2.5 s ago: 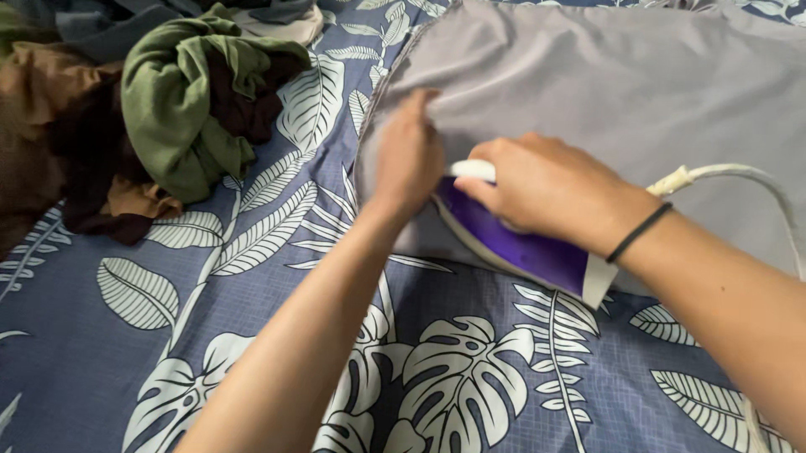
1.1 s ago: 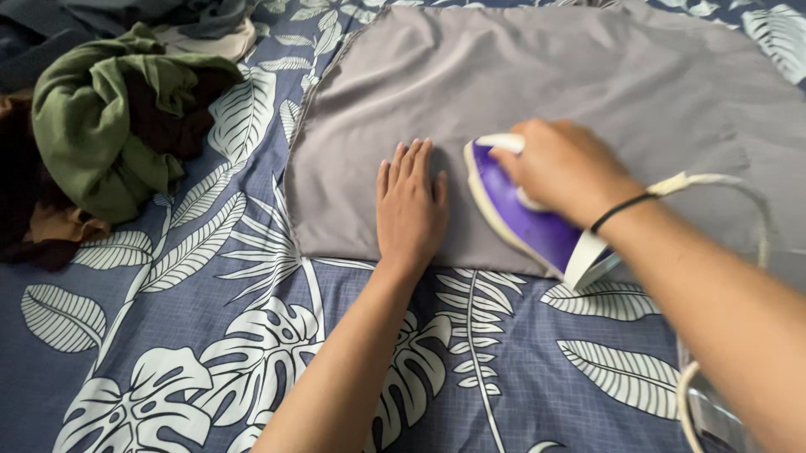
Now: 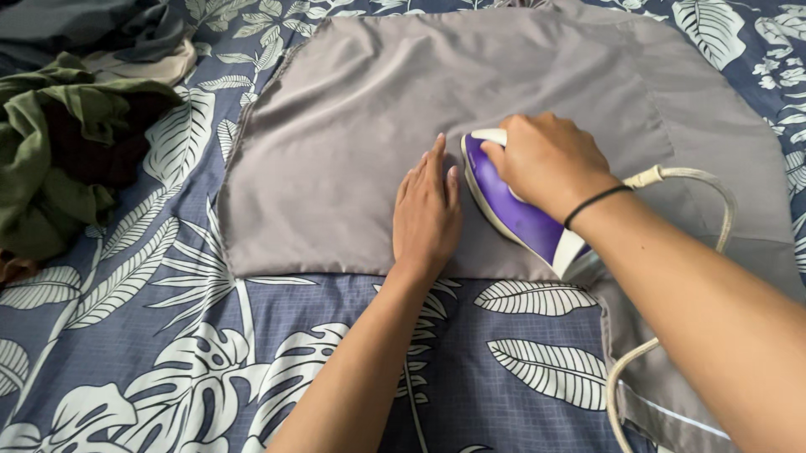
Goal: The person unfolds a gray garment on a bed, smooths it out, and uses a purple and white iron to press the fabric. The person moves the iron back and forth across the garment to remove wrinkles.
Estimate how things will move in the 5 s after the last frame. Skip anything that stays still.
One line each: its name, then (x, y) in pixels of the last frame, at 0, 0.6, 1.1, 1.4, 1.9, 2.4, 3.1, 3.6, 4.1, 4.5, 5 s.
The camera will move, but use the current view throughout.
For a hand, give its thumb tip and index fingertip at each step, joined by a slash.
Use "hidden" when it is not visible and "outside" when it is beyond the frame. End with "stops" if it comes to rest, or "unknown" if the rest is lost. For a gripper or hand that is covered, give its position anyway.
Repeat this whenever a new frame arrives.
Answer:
purple and white iron: (524, 211) (574, 258) (593, 211) (612, 248) (716, 327) (735, 321) (728, 353) (644, 266) (683, 212) (716, 246) (727, 208)
left hand: (455, 173)/(437, 139) (469, 172)/(443, 146) (501, 184)/(481, 152) (504, 192)/(489, 163) (589, 255)/(551, 252) (598, 303)/(574, 304) (598, 315)/(579, 312) (609, 233)/(595, 228) (584, 191)/(582, 152) (594, 200)/(593, 166) (594, 205)/(594, 174)
right hand: (485, 151)/(506, 148) (519, 205)/(539, 196) (552, 151)/(573, 151) (563, 189)/(578, 186) (643, 257)/(658, 246) (656, 255)/(679, 270) (663, 283)/(661, 264) (601, 188)/(622, 192) (655, 138)/(676, 142) (674, 177)/(686, 179) (699, 143)/(721, 145)

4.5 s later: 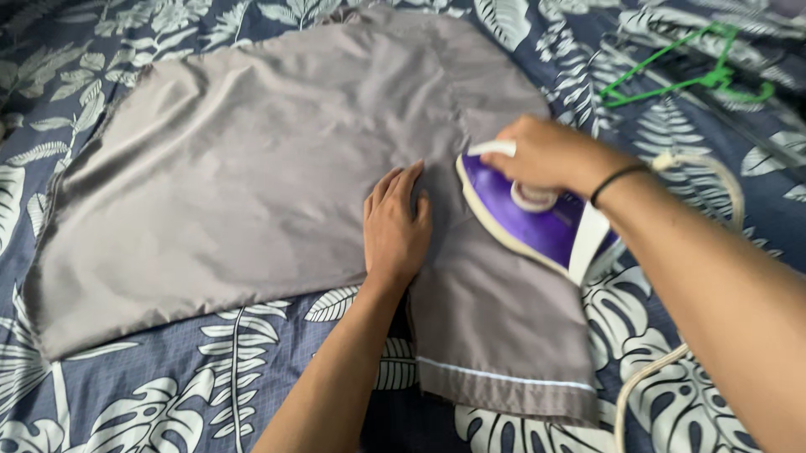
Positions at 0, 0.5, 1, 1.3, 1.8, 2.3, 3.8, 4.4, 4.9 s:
purple and white iron: (534, 211) (535, 176) (550, 213) (546, 173) (555, 211) (579, 292) (581, 378) (640, 225) (675, 134)
left hand: (424, 194)/(417, 162) (426, 199)/(421, 169) (428, 199)/(426, 170) (427, 200)/(426, 171) (442, 221)/(428, 180) (429, 288)/(406, 280) (435, 313)/(418, 306) (429, 307)/(406, 285) (412, 303)/(399, 295)
right hand: (486, 158)/(501, 157) (498, 124)/(519, 122) (509, 161)/(525, 156) (508, 126)/(524, 124) (507, 163)/(523, 162) (507, 250)/(525, 252) (490, 352)/(511, 351) (601, 168)/(621, 175) (706, 122)/(690, 146)

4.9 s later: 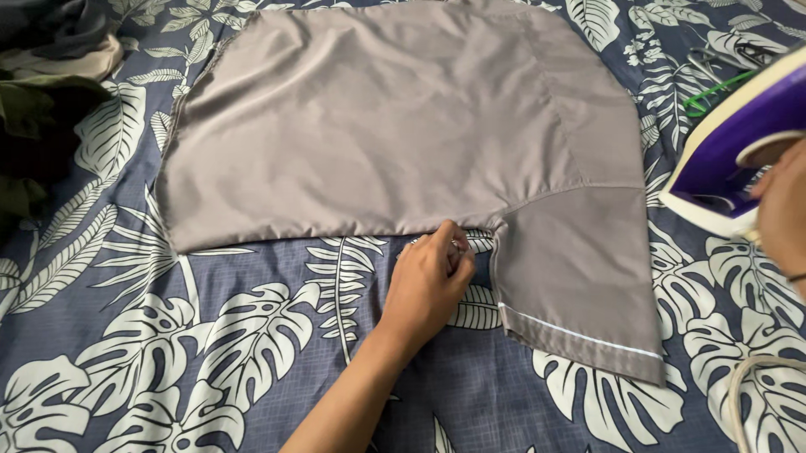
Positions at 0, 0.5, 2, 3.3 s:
purple and white iron: (746, 148) (765, 152) (795, 192) outside
left hand: (472, 256)/(461, 247) (474, 257)/(464, 253) (475, 256)/(467, 255) (431, 249)/(430, 224)
right hand: (782, 140)/(758, 163) (785, 175)/(786, 178) (788, 245)/outside (770, 322)/outside

